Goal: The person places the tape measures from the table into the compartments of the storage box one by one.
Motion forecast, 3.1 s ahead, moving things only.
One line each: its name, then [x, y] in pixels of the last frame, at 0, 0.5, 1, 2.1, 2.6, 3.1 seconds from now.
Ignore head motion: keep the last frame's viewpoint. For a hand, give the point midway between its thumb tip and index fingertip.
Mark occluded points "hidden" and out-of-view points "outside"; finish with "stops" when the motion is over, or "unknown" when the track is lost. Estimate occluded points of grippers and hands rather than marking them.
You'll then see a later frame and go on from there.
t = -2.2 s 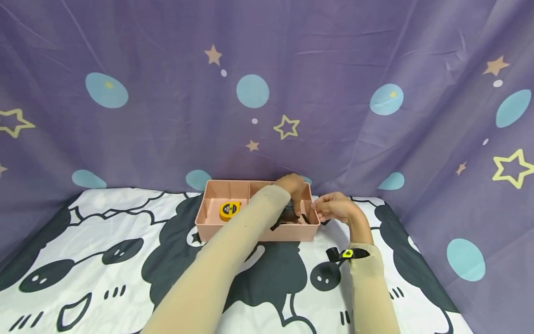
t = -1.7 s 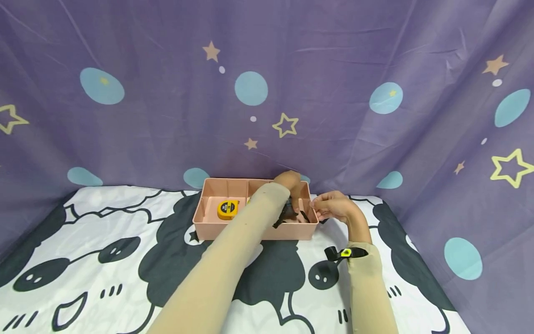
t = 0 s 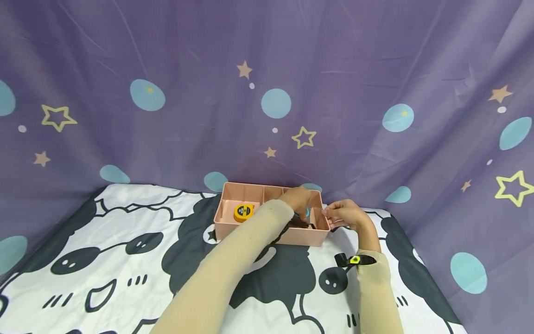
left hand: [302, 214] [301, 202] [287, 178] [248, 247] unknown
right hand: [317, 215] [319, 213] [327, 190] [273, 240] [264, 263] unknown

